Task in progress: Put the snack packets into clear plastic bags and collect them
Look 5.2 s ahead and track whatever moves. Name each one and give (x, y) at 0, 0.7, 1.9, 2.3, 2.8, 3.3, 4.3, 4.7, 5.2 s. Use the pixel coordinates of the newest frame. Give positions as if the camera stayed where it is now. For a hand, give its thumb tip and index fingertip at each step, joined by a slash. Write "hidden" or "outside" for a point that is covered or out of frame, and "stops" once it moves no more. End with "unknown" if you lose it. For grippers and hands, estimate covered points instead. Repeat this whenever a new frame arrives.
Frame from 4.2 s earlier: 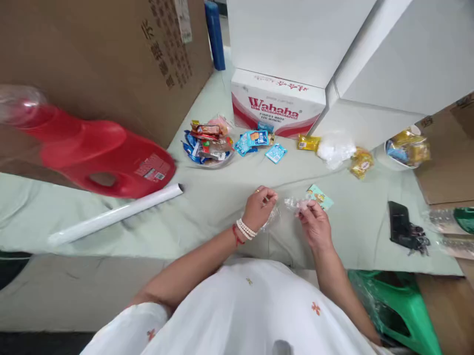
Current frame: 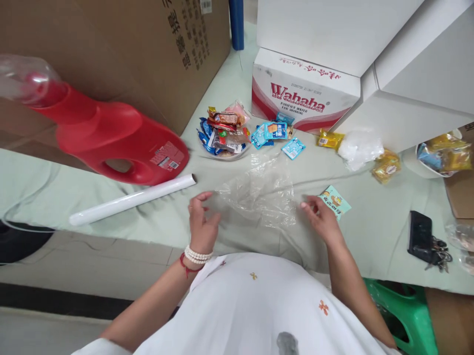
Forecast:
clear plastic wrap: (261, 195) (271, 199) (282, 202) (274, 210) (269, 207) (260, 211) (267, 190) (270, 195) (268, 201)
orange snack packet: hidden hidden (315, 156) (273, 202) (301, 221) (265, 202) (266, 204) (270, 202) (265, 203)
left hand: (218, 210)/(212, 195) (225, 188)/(224, 189) (257, 212)/(260, 193) (255, 211)/(254, 189) (244, 198)/(243, 178) (237, 232)/(241, 216) (244, 198)/(251, 190) (266, 206)/(271, 200) unknown
right hand: (301, 204)/(304, 199) (314, 196)/(313, 201) (323, 155)/(327, 161) (286, 209)/(283, 195) (311, 229)/(309, 215) (279, 211)/(277, 197) (284, 176)/(284, 164) (278, 183)/(275, 184) (275, 213)/(260, 209)

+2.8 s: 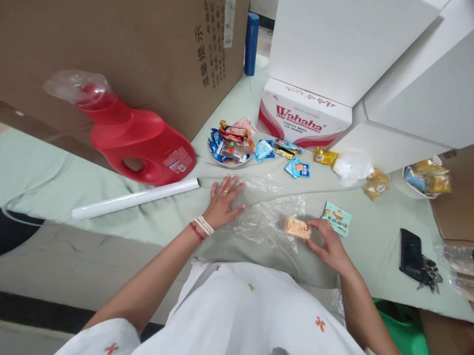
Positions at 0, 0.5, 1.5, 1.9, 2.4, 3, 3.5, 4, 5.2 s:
clear plastic wrap: (267, 215) (258, 219) (266, 200) (268, 205) (267, 210) (274, 207) (269, 205) (261, 200) (389, 201)
orange snack packet: (298, 229) (265, 209) (266, 211) (268, 210) (264, 211) (272, 206) (270, 206) (261, 200) (389, 201)
left hand: (244, 204)/(244, 185) (234, 237)/(240, 222) (245, 203)/(252, 196) (264, 214)/(270, 209) unknown
right hand: (307, 238)/(305, 225) (276, 220)/(275, 205) (283, 187)/(283, 176) (277, 193)/(274, 194) (273, 222)/(258, 217) (283, 221)/(273, 217) (280, 203)/(276, 206) (257, 208)/(261, 195) (369, 182)/(368, 178)

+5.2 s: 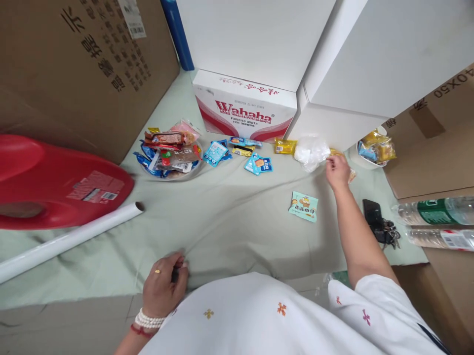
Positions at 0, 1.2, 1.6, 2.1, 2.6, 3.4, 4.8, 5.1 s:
clear plastic wrap: hidden (250, 221) (249, 224) (240, 215) (243, 217) (240, 219) (248, 224) (251, 231)
left hand: (184, 264)/(185, 257) (237, 222)/(235, 227) (244, 235)/(237, 222) (219, 208)/(215, 212) (216, 214)/(211, 217) (230, 218)/(225, 224) (202, 211)/(202, 219) (224, 212)/(219, 224)
right hand: (328, 163)/(327, 160) (263, 220)/(264, 222) (266, 215)/(270, 221) (270, 225)/(270, 220) (276, 231)/(277, 237) (246, 215)/(253, 212) (269, 214)/(272, 206) (272, 221)/(275, 215)

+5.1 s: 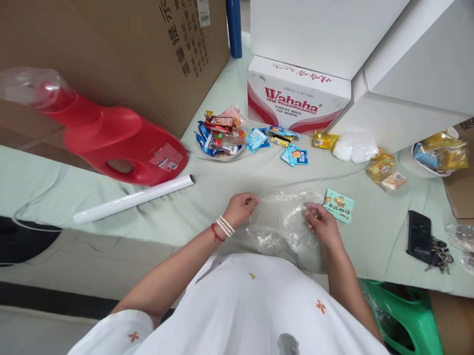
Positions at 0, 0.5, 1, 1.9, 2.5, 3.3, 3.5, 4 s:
clear plastic wrap: (283, 217) (284, 209) (292, 209) (285, 210) (286, 210) (283, 205) (289, 204) (279, 213)
left hand: (261, 195)/(254, 205) (258, 203)/(260, 193) (267, 206)/(266, 182) (256, 191)/(261, 172) (250, 204)/(245, 208) (237, 199)/(237, 200) (267, 204)/(271, 194) (259, 216)/(264, 197)
right hand: (304, 212)/(305, 207) (304, 210)/(308, 200) (315, 219)/(321, 208) (261, 235)/(251, 222) (260, 233)/(249, 217) (259, 233)/(250, 215) (257, 236)/(253, 221) (325, 150)/(328, 136)

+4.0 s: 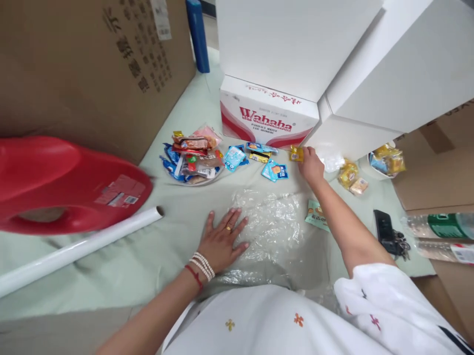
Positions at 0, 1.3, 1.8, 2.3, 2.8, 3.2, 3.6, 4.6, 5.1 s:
clear plastic wrap: (268, 235) (267, 235) (261, 222) (263, 226) (268, 236) (275, 228) (275, 227) (359, 198) (354, 199)
yellow snack packet: (298, 154) (265, 233) (265, 233) (266, 232) (266, 233) (271, 227) (273, 227) (358, 198) (354, 198)
left hand: (247, 242)/(250, 220) (222, 265)/(226, 265) (215, 208)/(217, 200) (260, 237)/(267, 230) (231, 226)/(225, 216) (265, 230)/(268, 228) (266, 231)/(267, 228) (211, 249)/(207, 242) (191, 276)/(191, 271)
right hand: (302, 164)/(302, 150) (291, 275)/(285, 275) (290, 206)/(286, 201) (271, 216)/(263, 215) (273, 244)/(257, 240) (271, 253)/(259, 248) (292, 225)/(289, 223) (361, 199)/(365, 198) (347, 179)/(344, 175)

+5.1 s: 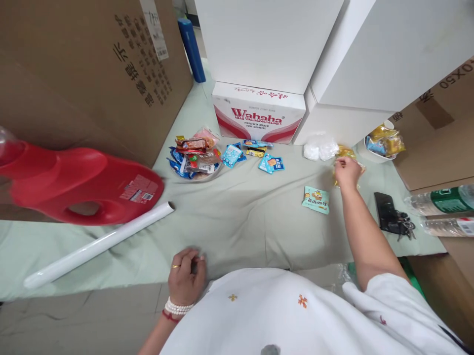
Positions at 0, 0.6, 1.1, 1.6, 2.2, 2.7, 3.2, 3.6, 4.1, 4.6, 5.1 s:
clear plastic wrap: hidden (313, 140) (272, 217) (265, 224) (273, 211) (255, 214) (245, 219) (250, 224) (252, 223) (253, 230) (262, 236)
left hand: (200, 257)/(200, 253) (194, 261)/(198, 258) (268, 218)/(262, 215) (241, 221)/(237, 221) (248, 232)/(242, 218) (247, 229)/(246, 233) (239, 239)/(241, 241) (228, 226)/(231, 226) (236, 220)/(236, 231) (228, 234)/(226, 221) (247, 226)/(249, 215)
right hand: (341, 165)/(339, 162) (314, 130)/(315, 139) (278, 216)/(281, 219) (296, 217)/(297, 223) (286, 207)/(287, 211) (266, 215)/(266, 212) (255, 219)/(259, 212) (263, 223)/(266, 223) (268, 221)/(271, 222) (268, 229)/(271, 235) (278, 227)/(278, 233)

